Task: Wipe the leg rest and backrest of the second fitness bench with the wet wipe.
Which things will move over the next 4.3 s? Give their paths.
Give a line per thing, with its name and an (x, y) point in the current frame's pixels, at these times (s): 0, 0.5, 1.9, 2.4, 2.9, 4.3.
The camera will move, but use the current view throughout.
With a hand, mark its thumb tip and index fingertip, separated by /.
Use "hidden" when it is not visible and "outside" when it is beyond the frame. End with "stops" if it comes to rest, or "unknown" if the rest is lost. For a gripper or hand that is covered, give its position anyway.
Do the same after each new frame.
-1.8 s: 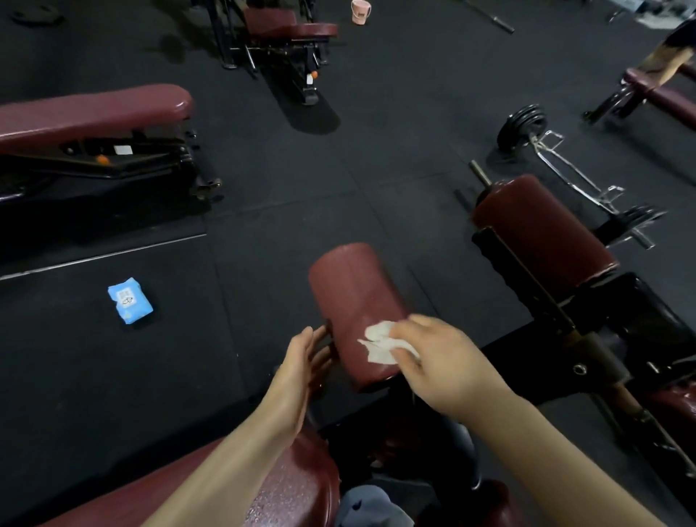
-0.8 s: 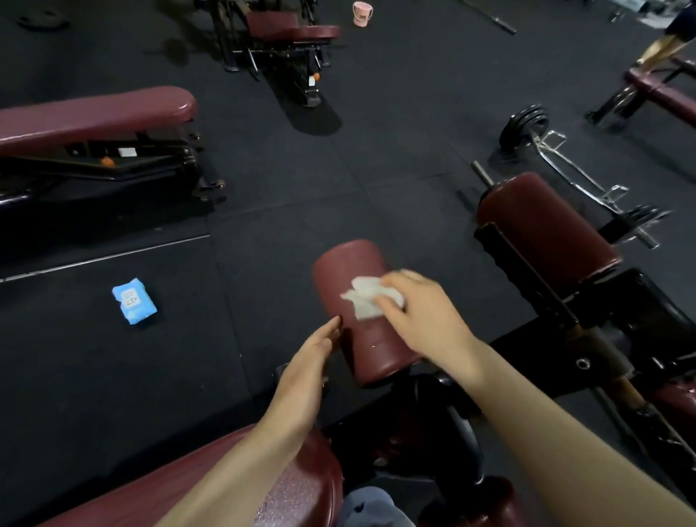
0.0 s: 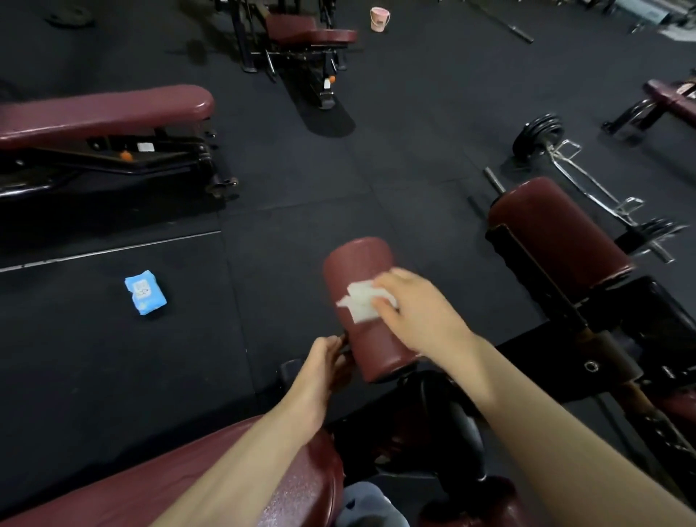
white wet wipe: (364, 300) (392, 342) (353, 261) (345, 268) (391, 361) (455, 436)
left hand: (336, 340)/(361, 337) (318, 337)/(337, 337) (343, 339)/(359, 334) (329, 335)/(355, 338) (326, 350)/(367, 343) (416, 497)/(453, 444)
right hand: (378, 297)/(370, 286) (403, 343)/(382, 330) (367, 262)/(362, 254) (360, 263)/(354, 255) (405, 363)/(384, 347) (513, 480)/(492, 459)

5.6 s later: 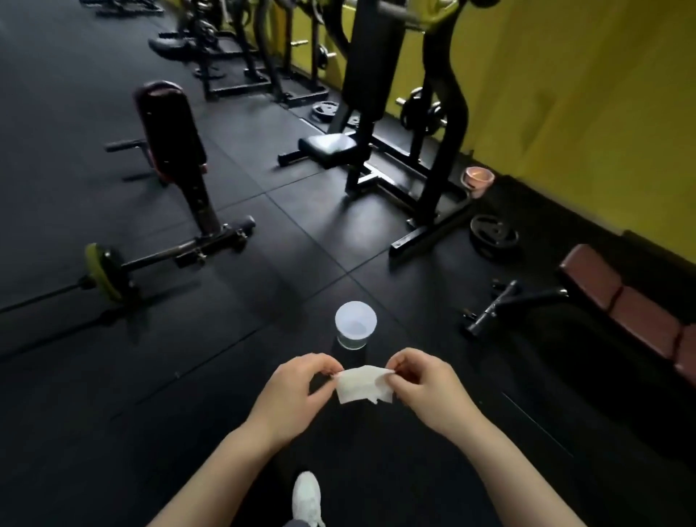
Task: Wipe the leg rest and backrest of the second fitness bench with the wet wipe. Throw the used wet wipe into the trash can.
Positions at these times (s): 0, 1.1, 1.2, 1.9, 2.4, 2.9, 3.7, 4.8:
white wet wipe: (363, 385) (353, 268) (353, 268) hidden hidden hidden hidden hidden
left hand: (336, 382)/(344, 377) (314, 256)/(316, 253) (310, 254)/(310, 250) (192, 360)/(180, 355) outside unknown
right hand: (390, 379)/(387, 375) (381, 260)/(383, 257) (376, 255)/(378, 253) (270, 282)/(263, 272) outside unknown

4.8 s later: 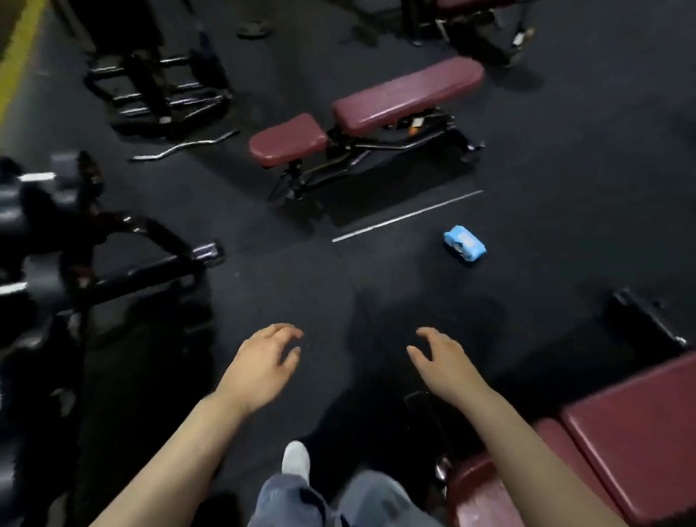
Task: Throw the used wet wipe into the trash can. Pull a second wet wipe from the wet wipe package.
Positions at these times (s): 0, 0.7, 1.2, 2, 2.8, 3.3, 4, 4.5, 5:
blue wet wipe package: (464, 243) (464, 243) (464, 243) (465, 243) (471, 239) (517, 188) (574, 154) (556, 169) (578, 229)
left hand: (294, 348)/(299, 335) (424, 159)/(429, 157) (487, 152)/(491, 151) (462, 226)/(465, 223) (468, 227)/(456, 227) (532, 170)/(526, 179) (592, 113)/(576, 121) (580, 129)/(584, 114) (610, 195)/(641, 170)
right hand: (409, 344)/(417, 327) (496, 185)/(504, 187) (528, 172)/(534, 176) (468, 239)/(475, 234) (475, 232)/(486, 231) (535, 167)/(541, 176) (629, 123)/(661, 103) (623, 141)/(643, 130) (598, 196)/(607, 210)

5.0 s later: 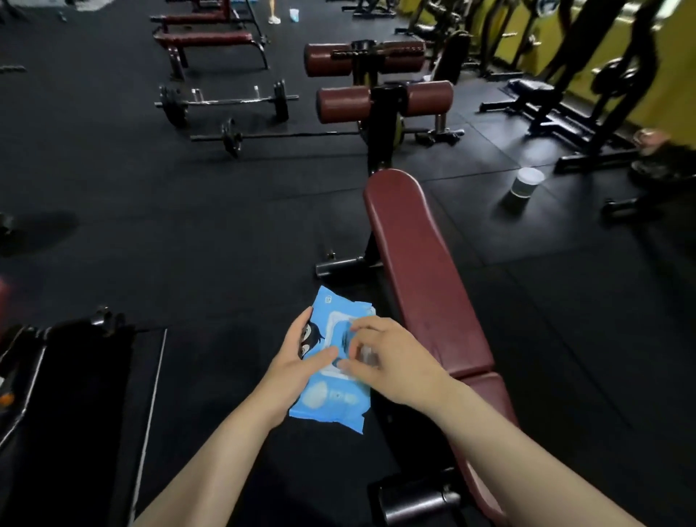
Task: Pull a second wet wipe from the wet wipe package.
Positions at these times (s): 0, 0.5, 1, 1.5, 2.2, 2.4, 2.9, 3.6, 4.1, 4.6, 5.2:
blue wet wipe package: (334, 361) (613, 464) outside outside outside outside outside (590, 181) (598, 169) (613, 160) (613, 154)
left hand: (338, 350)/(318, 309) (614, 452)/(589, 393) outside outside outside outside outside/(669, 199) (579, 171)/(553, 173) (593, 157)/(571, 159) (606, 147)/(584, 151) (605, 143)/(580, 148)
right hand: (339, 367)/(352, 360) (631, 470)/(634, 469) outside outside outside outside outside (602, 167)/(604, 171) (608, 159)/(598, 158) (623, 150)/(609, 146) (617, 143)/(629, 144)

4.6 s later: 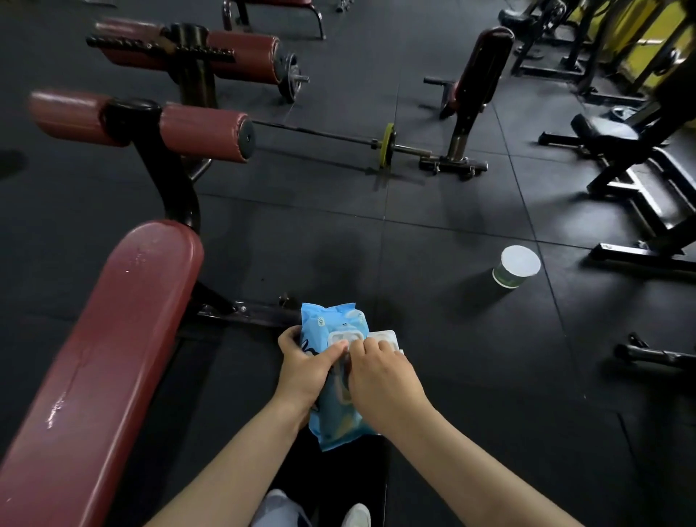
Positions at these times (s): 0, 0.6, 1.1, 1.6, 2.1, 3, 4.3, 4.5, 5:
blue wet wipe package: (338, 375) (343, 362) (347, 373) (348, 371) (339, 375) (330, 359) (339, 370) (351, 373) (352, 366)
white wet wipe: hidden hidden hidden (364, 353) (378, 343) (409, 371) (369, 363) (365, 359) (372, 348)
left hand: (343, 341)/(308, 327) (349, 329)/(320, 314) (356, 342)/(325, 320) (352, 339)/(330, 323) (342, 345)/(313, 333) (319, 324)/(317, 320) (327, 329)/(310, 314) (331, 342)/(323, 318) (325, 354)/(337, 347)
right hand: (356, 366)/(351, 340) (357, 346)/(370, 360) (359, 363)/(373, 376) (380, 352)/(390, 366) (397, 352)/(406, 365) (407, 331)/(398, 353) (370, 342)/(335, 326) (378, 338)/(347, 333) (389, 330)/(353, 327)

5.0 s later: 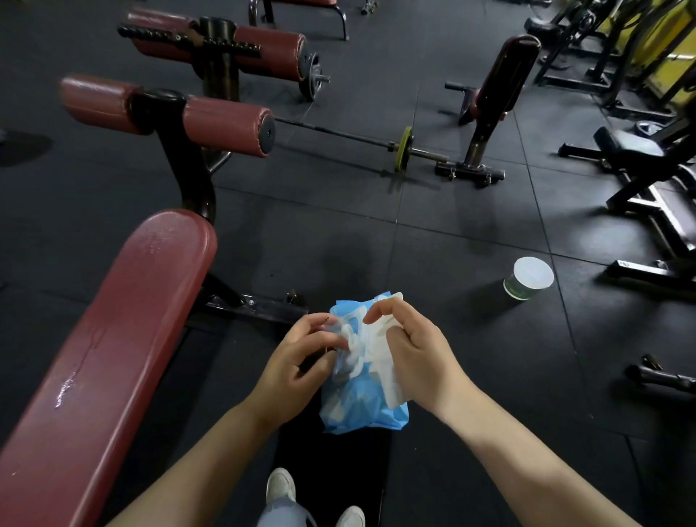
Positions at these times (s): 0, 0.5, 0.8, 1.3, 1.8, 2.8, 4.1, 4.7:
blue wet wipe package: (362, 366) (371, 356) (345, 354) (372, 367) (354, 362) (349, 343) (531, 454) (614, 494)
white wet wipe: (384, 350) (373, 346) (386, 352) (378, 354) (382, 347) (398, 333) (573, 485) (479, 416)
left hand: (335, 352)/(348, 347) (346, 350)/(348, 347) (349, 328)/(339, 314) (352, 354)/(358, 349) (346, 339)/(350, 338) (333, 335)/(345, 329) (436, 420)/(427, 396) (461, 393)/(457, 374)
right hand: (402, 333)/(367, 327) (389, 332)/(357, 326) (398, 337)/(364, 330) (391, 338)/(360, 331) (402, 335)/(372, 321) (363, 329)/(404, 290) (574, 472)/(585, 462) (486, 403)/(486, 395)

